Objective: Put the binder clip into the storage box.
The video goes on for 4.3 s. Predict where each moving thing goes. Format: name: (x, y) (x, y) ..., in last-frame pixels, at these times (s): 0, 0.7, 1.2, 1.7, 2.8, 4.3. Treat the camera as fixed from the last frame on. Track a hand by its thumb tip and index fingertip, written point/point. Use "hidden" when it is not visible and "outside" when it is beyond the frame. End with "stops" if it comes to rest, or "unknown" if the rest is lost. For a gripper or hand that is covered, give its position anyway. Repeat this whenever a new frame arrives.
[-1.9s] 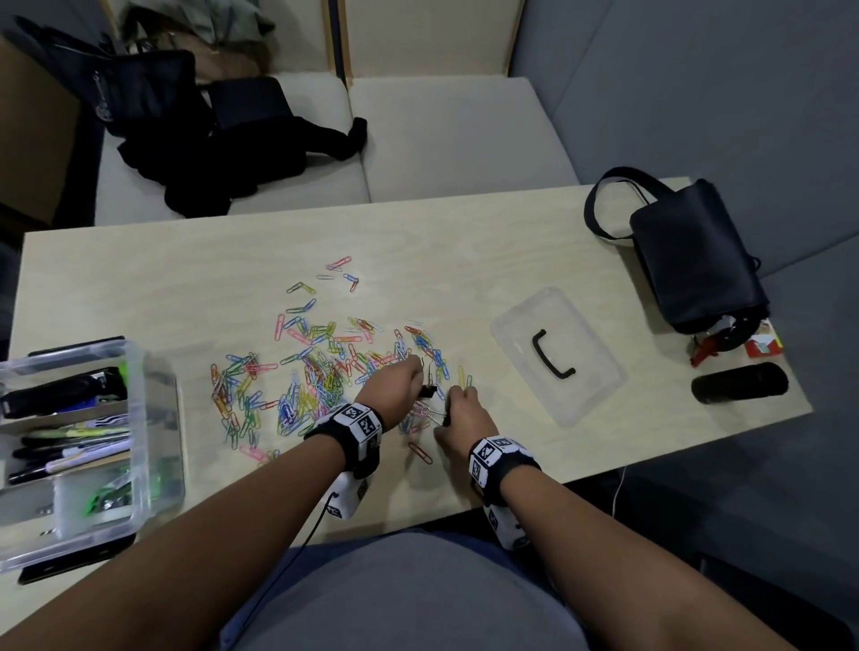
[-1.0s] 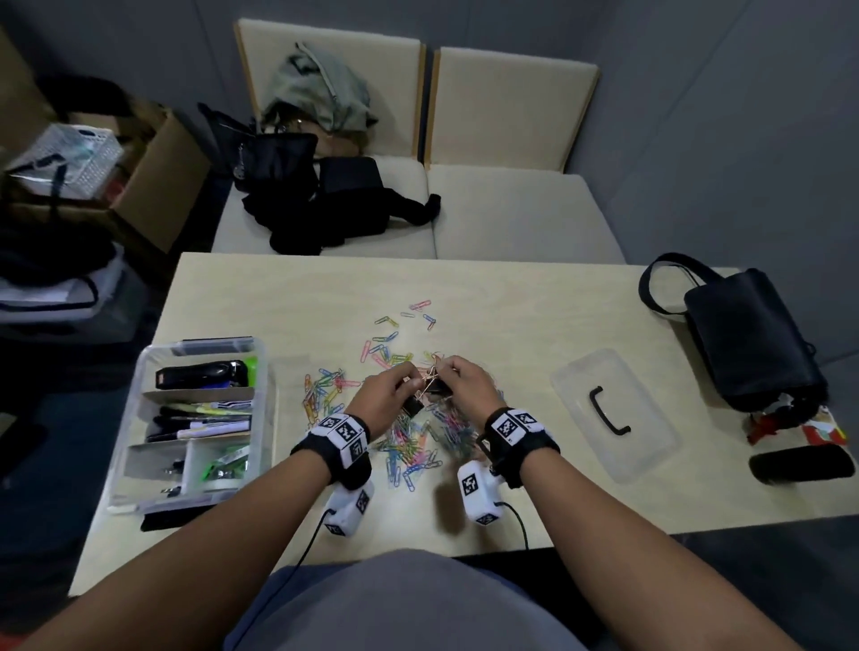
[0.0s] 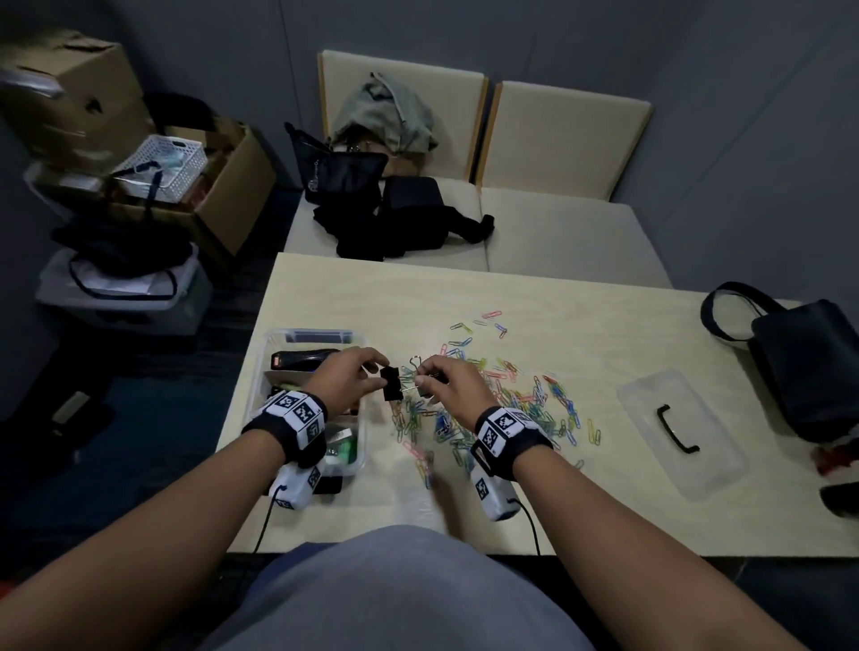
black binder clip: (391, 384) (273, 441) hidden hidden hidden hidden
black binder clip: (431, 376) (288, 398) hidden hidden hidden hidden
left hand: (385, 379)/(387, 364) (260, 354)/(273, 334) (256, 352)/(272, 336) (256, 351)/(272, 341) (254, 350)/(273, 345) (452, 345)/(451, 336)
right hand: (418, 378)/(418, 382) (281, 407)/(286, 406) (288, 418)/(286, 421) (289, 431)/(280, 432) (267, 437)/(277, 441) (471, 385)/(466, 384)

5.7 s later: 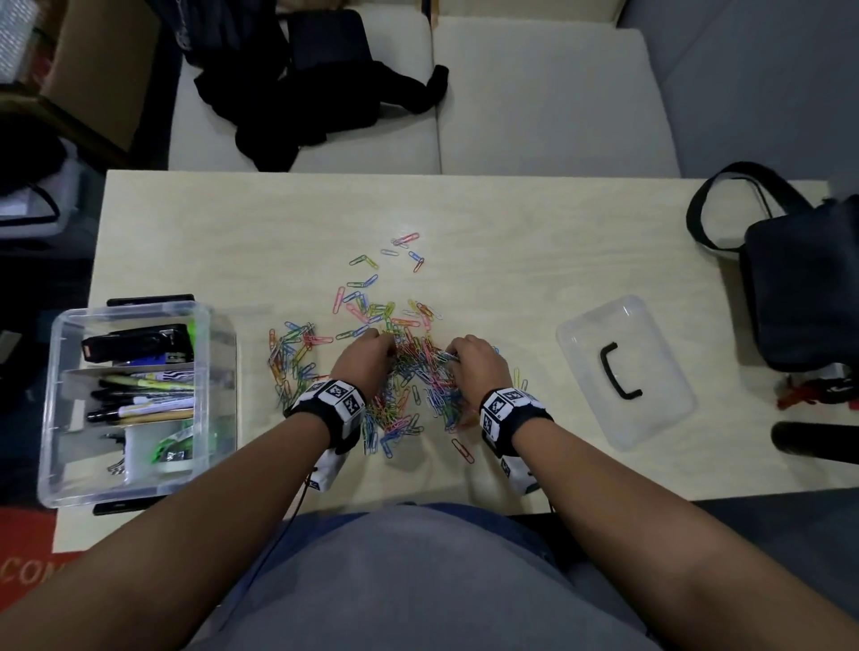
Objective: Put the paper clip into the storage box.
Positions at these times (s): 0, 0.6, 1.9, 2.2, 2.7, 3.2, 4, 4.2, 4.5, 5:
pile of colorful paper clips: (403, 373) (403, 373) (403, 373) (403, 373) (403, 373) (403, 373) (403, 373) (403, 373) (403, 373) (383, 374)
few paper clips: hidden (385, 347) (115, 399) hidden hidden hidden hidden hidden hidden hidden
few green and blue paper clips: hidden (448, 349) (133, 394) (82, 417) (80, 420) hidden hidden hidden hidden hidden
left hand: (387, 357)/(388, 352) (382, 347)/(385, 345) (106, 415)/(107, 409) (78, 451)/(89, 441) (41, 437)/(41, 412) (43, 435)/(35, 402) (91, 388)/(92, 354) (171, 349)/(180, 317) (284, 332)/(283, 301) (334, 363)/(307, 331)
right hand: (454, 358)/(451, 352) (455, 349)/(454, 347) (138, 399)/(140, 388) (90, 424)/(91, 416) (82, 427)/(91, 417) (87, 454)/(101, 442) (151, 384)/(146, 376) (237, 345)/(233, 337) (347, 317)/(352, 295) (398, 288)/(419, 249)

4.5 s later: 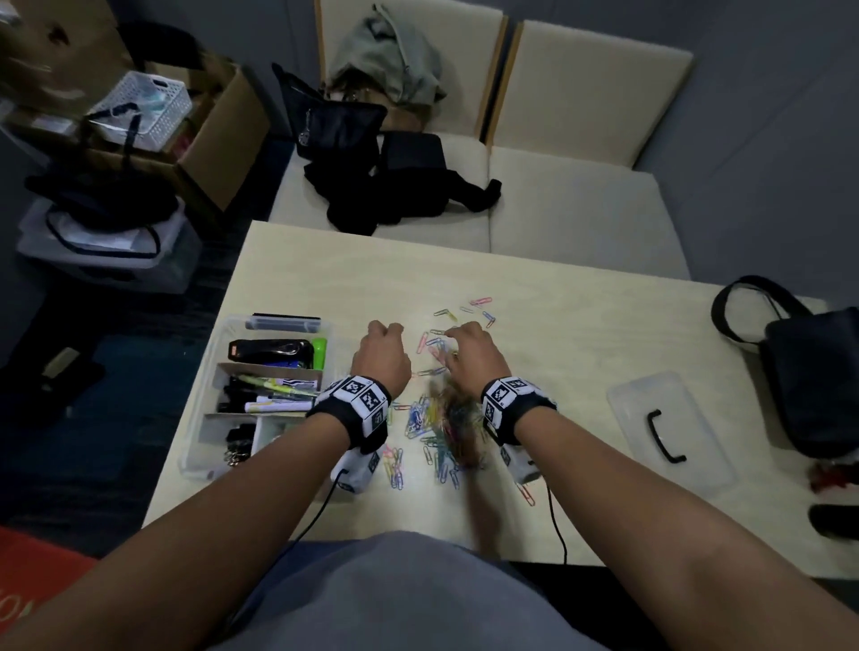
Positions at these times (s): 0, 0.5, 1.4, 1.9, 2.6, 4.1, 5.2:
pile of colorful paper clips: (446, 416) (460, 406) (458, 416) (456, 414) (459, 417) stops
few red paper clips: hidden hidden hidden hidden hidden (432, 383) (220, 415)
few yellow paper clips: hidden hidden hidden hidden hidden (471, 384) (266, 393)
left hand: (398, 355)/(397, 332) (416, 395)/(393, 365) (440, 387)/(451, 354) (419, 399)/(403, 369) (435, 396)/(429, 394) (426, 384)/(427, 385) (212, 425)/(216, 427)
right hand: (447, 351)/(449, 335) (477, 338)/(495, 310) (473, 395)/(461, 356) (494, 391)/(504, 369) (479, 404)/(472, 390) (476, 389)/(472, 381) (277, 393)/(267, 391)

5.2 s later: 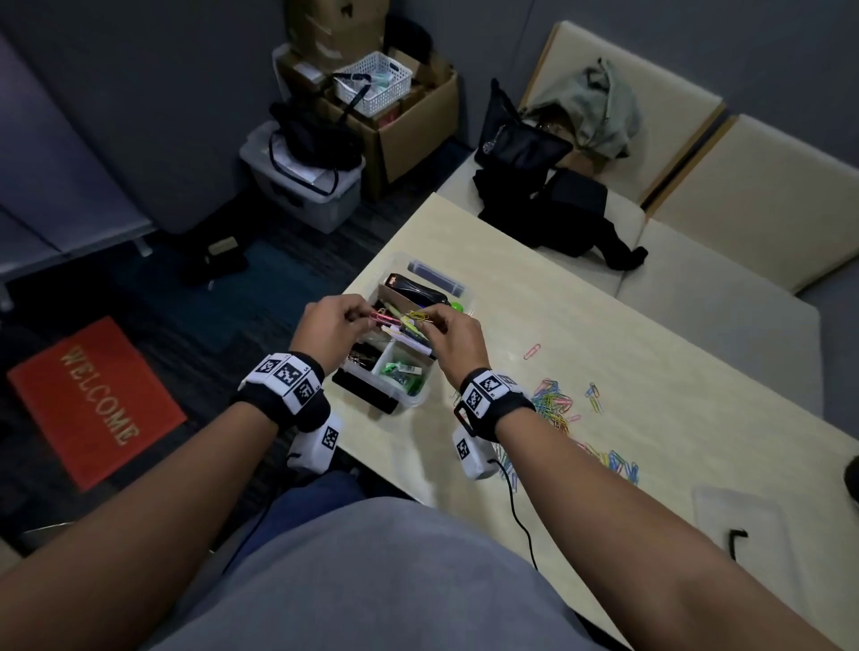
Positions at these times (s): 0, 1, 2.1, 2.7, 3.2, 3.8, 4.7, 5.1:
pile of colorful paper clips: (557, 413) (557, 413) (557, 413) (546, 432) (560, 438) (565, 438) (557, 431) (557, 431)
few yellow paper clips: (415, 319) (374, 329) hidden hidden hidden hidden hidden hidden
left hand: (372, 321)/(374, 324) (344, 320)/(351, 301) (469, 339)/(480, 317) (461, 437)/(477, 382) (496, 449)/(507, 413) (524, 434)/(531, 416) (526, 408)/(525, 406) (530, 406)/(527, 403)
right hand: (423, 323)/(415, 319) (383, 335)/(380, 334) (502, 359)/(495, 354) (588, 465)/(607, 451) (595, 468)/(624, 461) (590, 471)/(587, 458) (585, 458)/(588, 456) (593, 461)/(590, 461)

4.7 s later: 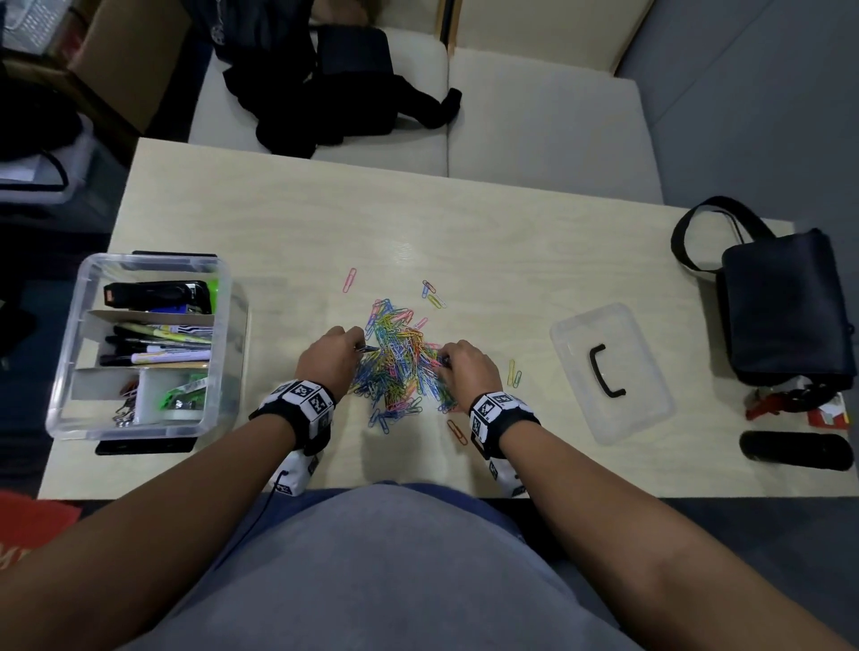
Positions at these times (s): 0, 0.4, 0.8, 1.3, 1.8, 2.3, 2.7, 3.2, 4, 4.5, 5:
few blue paper clips: (368, 349) (362, 349) (368, 353) (337, 348) (219, 341) hidden hidden hidden hidden hidden hidden
few pink and yellow paper clips: hidden (436, 349) (452, 349) (409, 332) (244, 319) (146, 347) (114, 356) (89, 371) hidden hidden hidden
left hand: (357, 350)/(356, 348) (355, 349)/(351, 347) (358, 355)/(357, 352) (326, 356)/(325, 353) (210, 355)/(209, 350) (96, 395)/(87, 387) (92, 394)/(96, 382) (52, 365)/(53, 339) (77, 366)/(58, 329) (237, 311)/(236, 292) (347, 307)/(347, 294)
right hand: (439, 364)/(443, 359) (447, 363)/(445, 364) (457, 356)/(459, 363) (408, 338)/(409, 343) (249, 322)/(249, 321) (149, 352)/(152, 351) (119, 363)/(116, 361) (104, 381)/(106, 382) (125, 378)/(110, 378) (277, 337)/(268, 332) (391, 319)/(384, 320)

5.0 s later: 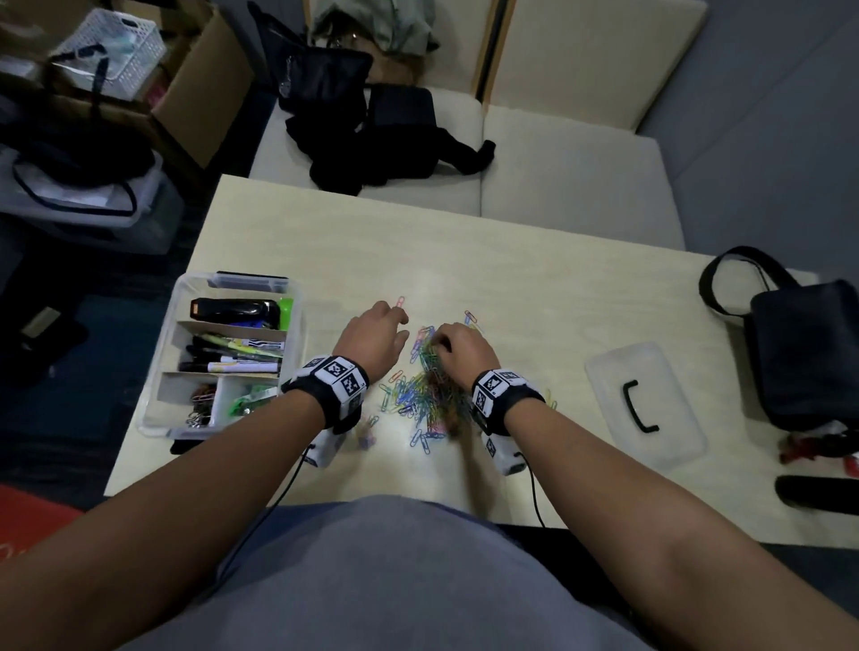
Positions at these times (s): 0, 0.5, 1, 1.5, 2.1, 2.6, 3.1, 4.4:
pile of colorful paper clips: (427, 389) (427, 389) (458, 380) (452, 391) (439, 390) stops
few paper clips: hidden hidden hidden hidden hidden (432, 347) (391, 337) (181, 373)
small tangle of paper clips: hidden hidden hidden hidden (463, 358) (460, 344) (417, 330) (191, 372)
left hand: (404, 330)/(403, 318) (412, 323)/(399, 300) (443, 373)/(440, 342) (436, 363)/(436, 354) (431, 351)/(429, 350) (429, 347)/(429, 345) (392, 342)/(392, 336) (178, 384)/(185, 382)
right hand: (441, 344)/(433, 345) (478, 336)/(478, 322) (465, 349)/(457, 341) (463, 366)/(458, 357) (470, 354)/(465, 354) (464, 341)/(461, 346) (419, 323)/(416, 326) (189, 363)/(192, 362)

